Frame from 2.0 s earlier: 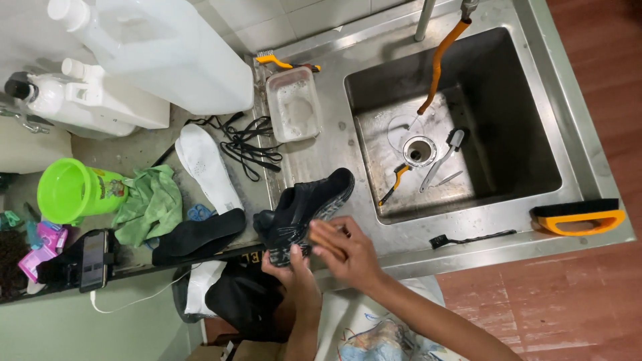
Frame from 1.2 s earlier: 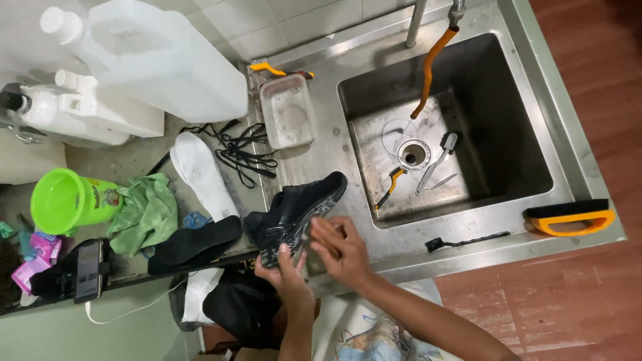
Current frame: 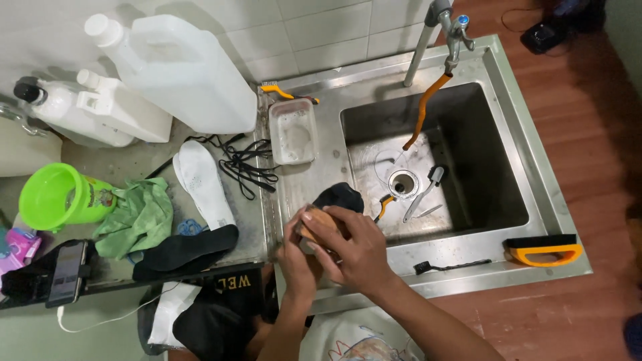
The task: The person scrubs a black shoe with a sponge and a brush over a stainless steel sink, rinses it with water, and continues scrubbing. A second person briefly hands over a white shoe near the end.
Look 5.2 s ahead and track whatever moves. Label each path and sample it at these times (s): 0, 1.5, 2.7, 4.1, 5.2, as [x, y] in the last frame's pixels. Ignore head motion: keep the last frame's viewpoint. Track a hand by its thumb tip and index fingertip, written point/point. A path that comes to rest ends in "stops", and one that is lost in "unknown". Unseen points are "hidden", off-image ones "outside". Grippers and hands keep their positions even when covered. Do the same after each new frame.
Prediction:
black shoe: [333, 209] [350, 229] [304, 255] [293, 265] [298, 266]
wooden block brush: [318, 225] [375, 206] [335, 228] [350, 218] [363, 222]
left hand: [314, 230]/[300, 210] [369, 263]/[338, 215] [299, 270]/[264, 252] [266, 290]/[238, 263] [274, 291]/[243, 267]
right hand: [313, 242]/[308, 218] [367, 220]/[368, 198] [327, 238]/[329, 217] [347, 221]/[342, 205] [361, 224]/[358, 209]

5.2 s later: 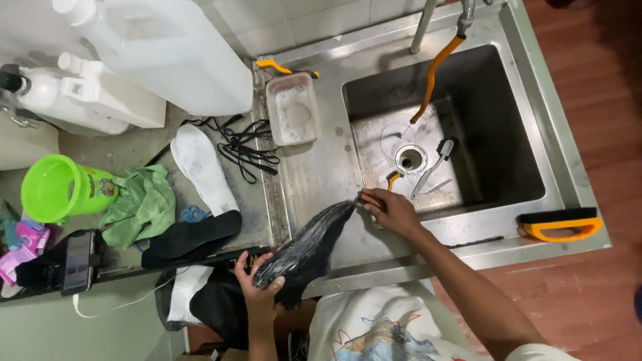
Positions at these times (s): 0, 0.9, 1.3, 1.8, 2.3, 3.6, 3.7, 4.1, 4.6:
black shoe: [304, 251] [394, 161] [390, 161] [394, 166] [392, 179] [394, 180] [393, 181] [399, 174] [385, 168]
wooden block brush: [369, 204] [331, 209] stops
orange faucet hose: [431, 75] [436, 65] [434, 92] [437, 88] [457, 90] [498, 82] [497, 83] [497, 80] [458, 88]
left hand: [281, 277]/[248, 254] [396, 164]/[374, 159] [396, 164]/[376, 156] [395, 167]/[380, 160] [396, 179]/[382, 169] [398, 176]/[384, 167] [397, 178]/[382, 167] [400, 162]/[381, 157] [370, 161]/[363, 168]
right hand: [367, 206]/[363, 190] [409, 103]/[420, 88] [426, 132]/[425, 111] [425, 127]/[421, 124] [438, 137]/[438, 136] [438, 135]/[438, 140] [436, 137]/[437, 141] [438, 129]/[439, 133] [457, 141]/[452, 138]

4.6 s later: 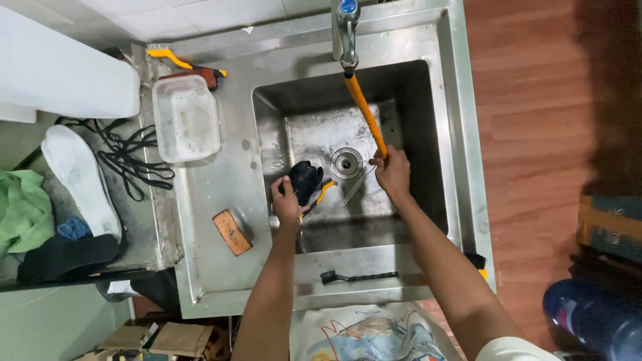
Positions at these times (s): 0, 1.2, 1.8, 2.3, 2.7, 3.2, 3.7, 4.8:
black shoe: [304, 182] [303, 188] [302, 187] [315, 183] [314, 219] [277, 217] [261, 208] [205, 238]
orange faucet hose: [368, 117] [367, 142] [361, 144] [364, 122] [364, 108] [334, 109] stops
left hand: [285, 175]/[282, 178] [286, 184]/[284, 192] [287, 182]/[283, 193] [309, 198]/[290, 192] [275, 272]/[261, 233] [264, 294]/[245, 241] [211, 292]/[212, 256] [188, 284]/[193, 246]
right hand: [381, 161]/[377, 157] [351, 196]/[349, 193] [338, 199]/[337, 194] [381, 176]/[375, 172] [369, 171]/[361, 173] [303, 249]/[297, 212] [270, 246]/[292, 198] [206, 299]/[231, 241]

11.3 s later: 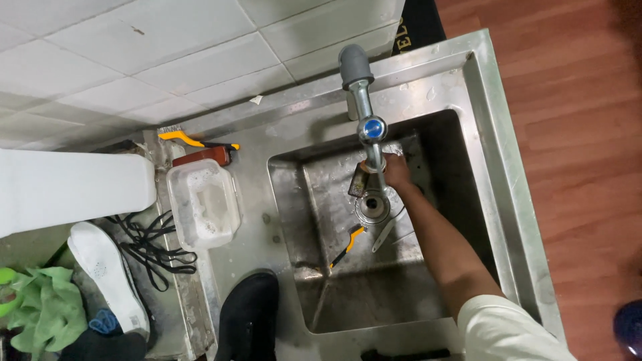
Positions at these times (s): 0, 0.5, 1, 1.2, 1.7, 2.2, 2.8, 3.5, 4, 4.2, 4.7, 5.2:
black shoe: hidden hidden [244, 321] [242, 313] [249, 315] [242, 312] [237, 323] [240, 322] [273, 296] [280, 288] [274, 293] [283, 286]
orange loop-handled scrub brush: hidden hidden hidden [481, 344] [505, 339] [498, 310] [211, 193] [221, 190] [277, 290] [314, 253] [266, 297] [277, 269]
right hand: [370, 165]/[378, 161] [353, 180]/[372, 179] [365, 181]/[366, 167] [385, 195]/[390, 170] outside [483, 341]/[495, 323] [201, 242]/[195, 211] [207, 232]/[211, 208] [243, 334]/[259, 317] [281, 278]/[296, 269] [226, 345]/[244, 329] [243, 307]/[260, 292]

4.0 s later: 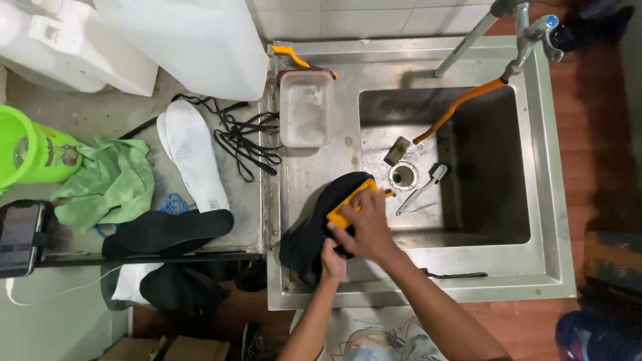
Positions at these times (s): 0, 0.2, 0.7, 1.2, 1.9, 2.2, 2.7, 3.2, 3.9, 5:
black shoe: [319, 229] [323, 226] [314, 231] [320, 228] [318, 227] [319, 224] [315, 224] [319, 220] [317, 216] [317, 213]
orange loop-handled scrub brush: [351, 204] [390, 174] [340, 208] [356, 184] [362, 177] [368, 176] [352, 201] [383, 177] [379, 182] [356, 213]
left hand: [337, 240]/[336, 239] [336, 243]/[330, 249] [342, 246]/[344, 246] [342, 241]/[344, 238] [343, 238]/[346, 239] [341, 241]/[342, 246] [337, 243]/[334, 250] [330, 244]/[332, 238] [314, 220]/[328, 212] [309, 215]/[324, 210]
right hand: [329, 227]/[342, 217] [370, 183]/[384, 178] [315, 233]/[328, 224] [335, 201]/[347, 194] [342, 198]/[352, 186] [350, 191]/[362, 181] [330, 227]/[341, 215] [363, 191]/[375, 182] [361, 193]/[372, 186] [343, 233]/[351, 226]

